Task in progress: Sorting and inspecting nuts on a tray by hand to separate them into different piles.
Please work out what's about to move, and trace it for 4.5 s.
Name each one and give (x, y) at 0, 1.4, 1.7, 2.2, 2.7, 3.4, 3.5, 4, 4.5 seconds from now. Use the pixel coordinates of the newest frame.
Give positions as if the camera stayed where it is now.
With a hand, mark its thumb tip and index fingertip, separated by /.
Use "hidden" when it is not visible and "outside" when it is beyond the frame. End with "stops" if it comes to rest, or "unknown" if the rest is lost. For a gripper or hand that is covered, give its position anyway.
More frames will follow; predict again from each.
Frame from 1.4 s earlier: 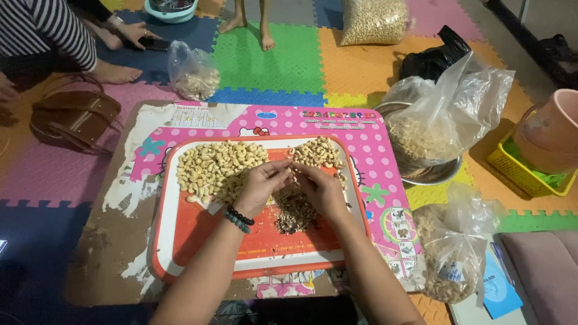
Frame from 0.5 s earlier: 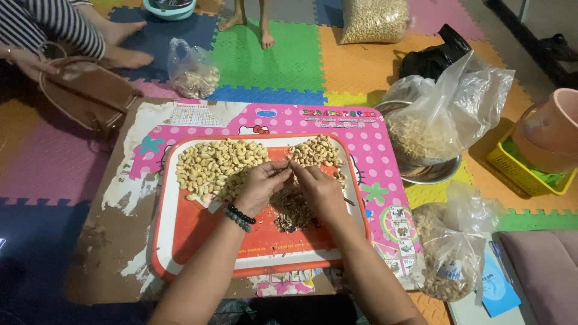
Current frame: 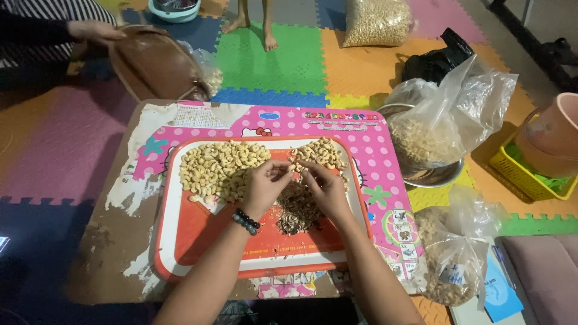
small thin metal peeling knife: hidden (301, 174) (299, 173) (299, 176) hidden hidden hidden hidden (346, 209)
left hand: (292, 174)/(289, 163) (294, 175)/(292, 170) (289, 176)/(288, 170) (290, 177)/(286, 177) (288, 167)/(287, 165) (293, 170)/(293, 167) (292, 170)/(293, 167) (295, 170)/(295, 167) (295, 169)/(295, 172)

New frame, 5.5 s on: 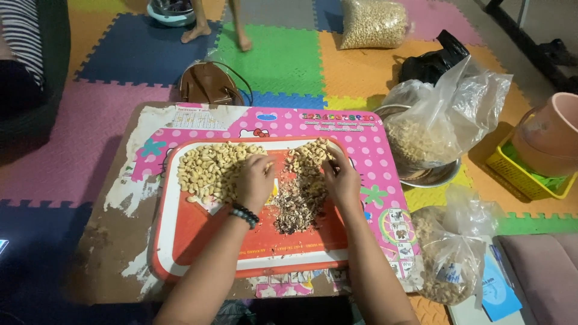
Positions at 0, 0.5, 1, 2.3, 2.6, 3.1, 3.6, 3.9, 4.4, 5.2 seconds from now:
left hand: (272, 166)/(277, 159) (294, 172)/(299, 172) (287, 165)/(288, 158) (289, 168)/(290, 161) (294, 169)/(292, 162) (294, 169)/(291, 162) (295, 172)/(292, 166) (290, 167)/(288, 162) (289, 168)/(290, 165) (290, 170)/(292, 165)
right hand: (326, 162)/(329, 147) (321, 165)/(325, 151) (307, 167)/(305, 155) (301, 175)/(299, 160) (303, 169)/(297, 164) (297, 173)/(298, 161) (300, 172)/(296, 166) (299, 177)/(295, 166) (299, 177)/(297, 169) (297, 174)/(297, 157)

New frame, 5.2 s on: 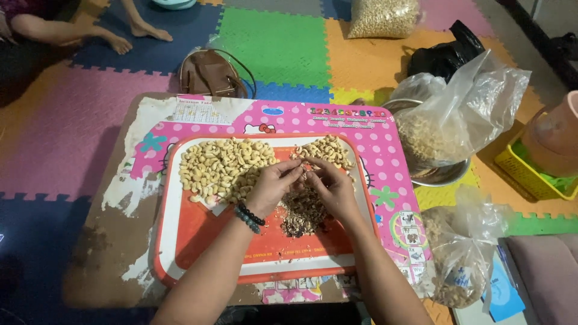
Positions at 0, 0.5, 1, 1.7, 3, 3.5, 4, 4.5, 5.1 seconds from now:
right hand: (307, 173)/(307, 155) (311, 173)/(307, 161) (309, 175)/(309, 158) (312, 170)/(308, 160) (333, 162)/(333, 149) (316, 167)/(314, 157) (313, 171)/(310, 160) (310, 175)/(307, 161) (310, 173)/(307, 156)

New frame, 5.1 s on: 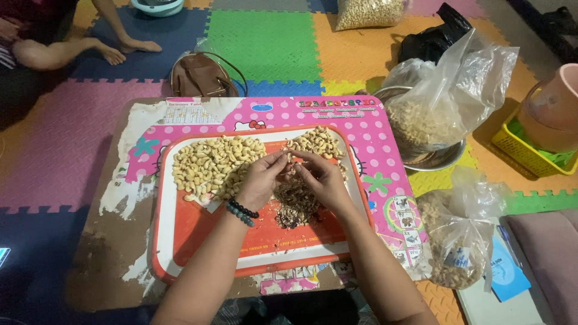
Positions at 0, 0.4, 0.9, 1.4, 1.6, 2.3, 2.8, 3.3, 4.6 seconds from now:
left hand: (285, 156)/(290, 154) (285, 156)/(290, 158) (288, 155)/(291, 156) (261, 149)/(259, 136) (283, 155)/(286, 151) (297, 157)/(299, 153) (292, 154)/(294, 152) stops
right hand: (297, 166)/(293, 149) (298, 169)/(294, 154) (306, 161)/(300, 152) (330, 147)/(328, 136) (328, 147)/(326, 137) (322, 149)/(319, 139) (322, 148)/(319, 140) (300, 162)/(294, 146) (300, 165)/(296, 148)

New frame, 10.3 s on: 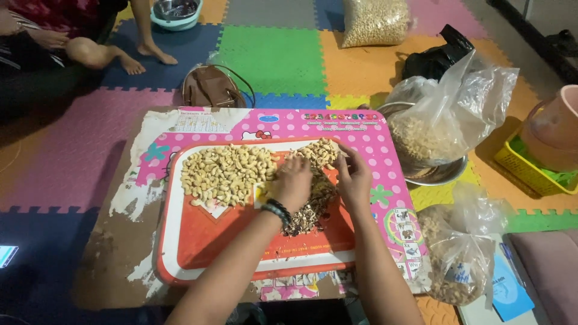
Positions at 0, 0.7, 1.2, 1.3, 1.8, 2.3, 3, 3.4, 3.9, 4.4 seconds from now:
left hand: (310, 172)/(307, 160) (303, 156)/(308, 152) (298, 168)/(296, 157) (297, 171)/(294, 159) (295, 172)/(292, 161) (296, 174)/(294, 162) (295, 175)/(293, 166) (290, 169)/(292, 159) (292, 173)/(293, 164) (292, 172)/(293, 166)
right hand: (341, 155)/(340, 145) (349, 152)/(350, 141) (314, 172)/(310, 158) (306, 174)/(302, 160) (300, 177)/(298, 161) (307, 174)/(302, 164) (303, 176)/(297, 169) (300, 176)/(298, 163) (300, 176)/(297, 161) (300, 178)/(298, 167)

